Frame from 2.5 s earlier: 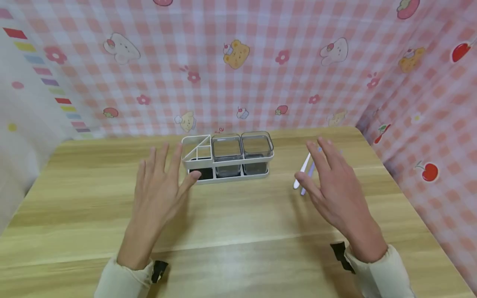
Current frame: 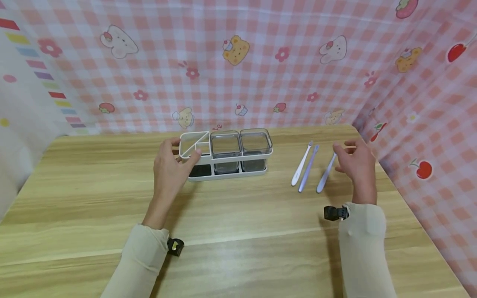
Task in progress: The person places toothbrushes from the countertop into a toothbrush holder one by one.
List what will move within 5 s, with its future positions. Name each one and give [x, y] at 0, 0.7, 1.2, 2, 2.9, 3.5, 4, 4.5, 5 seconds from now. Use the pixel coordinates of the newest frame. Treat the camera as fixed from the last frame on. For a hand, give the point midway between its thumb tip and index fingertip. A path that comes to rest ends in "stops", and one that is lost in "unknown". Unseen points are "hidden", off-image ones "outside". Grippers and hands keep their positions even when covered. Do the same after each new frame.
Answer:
light blue toothbrush: [329, 169] [329, 169] [327, 171] [330, 172] [339, 155] [344, 137] [334, 127] [316, 119] [297, 110]
right hand: [335, 143] [327, 154] [325, 158] [325, 161] [335, 145] [341, 126] [332, 115] [313, 108] [297, 100]

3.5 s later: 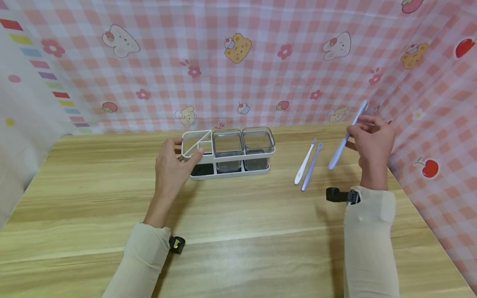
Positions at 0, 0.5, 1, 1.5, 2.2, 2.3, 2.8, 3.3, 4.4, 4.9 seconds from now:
light blue toothbrush: [348, 135] [338, 125] [319, 117] [301, 108] [272, 100] [268, 99] [248, 101] [232, 101] [211, 121] [211, 132]
right hand: [345, 124] [335, 113] [316, 106] [299, 98] [272, 93] [269, 93] [248, 96] [233, 97] [211, 119] [211, 128]

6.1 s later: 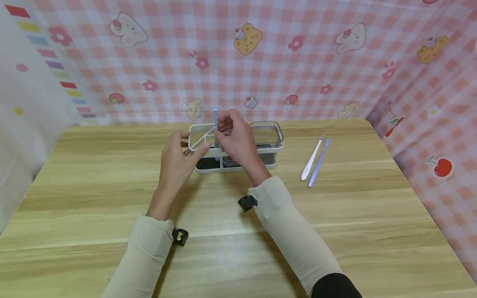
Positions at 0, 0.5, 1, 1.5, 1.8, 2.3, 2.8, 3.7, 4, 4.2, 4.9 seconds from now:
right hand: [217, 128] [224, 122] [244, 113] [262, 111] [272, 112] [289, 117] [304, 119] [319, 133] [321, 137] [320, 140] [319, 151]

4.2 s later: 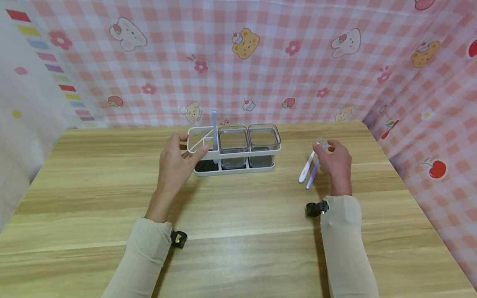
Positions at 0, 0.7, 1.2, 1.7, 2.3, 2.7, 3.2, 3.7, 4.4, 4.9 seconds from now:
purple toothbrush: [316, 166] [318, 166] [321, 165] [325, 165] [327, 165] [328, 164] [328, 154] [335, 136] [327, 129] [323, 116]
right hand: [317, 143] [317, 154] [315, 159] [317, 156] [322, 155] [323, 155] [325, 145] [332, 130] [328, 117] [322, 105]

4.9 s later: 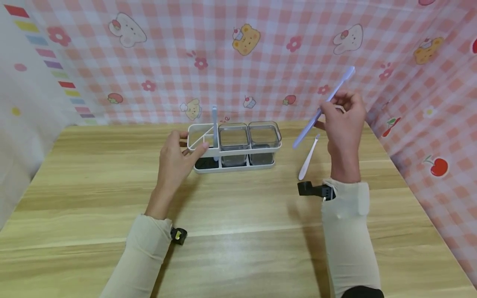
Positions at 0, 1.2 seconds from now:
purple toothbrush: [323, 107] [287, 90]
right hand: [323, 102] [286, 87]

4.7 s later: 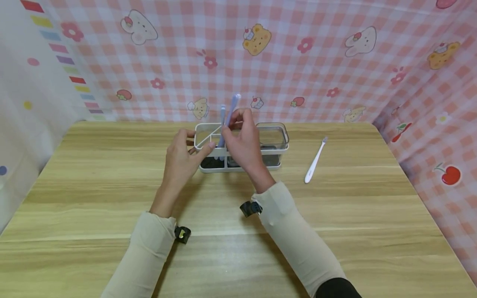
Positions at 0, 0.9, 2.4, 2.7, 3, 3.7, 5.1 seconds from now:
right hand: [226, 124] [224, 132] [239, 122] [253, 120] [268, 118] [294, 113] [311, 132]

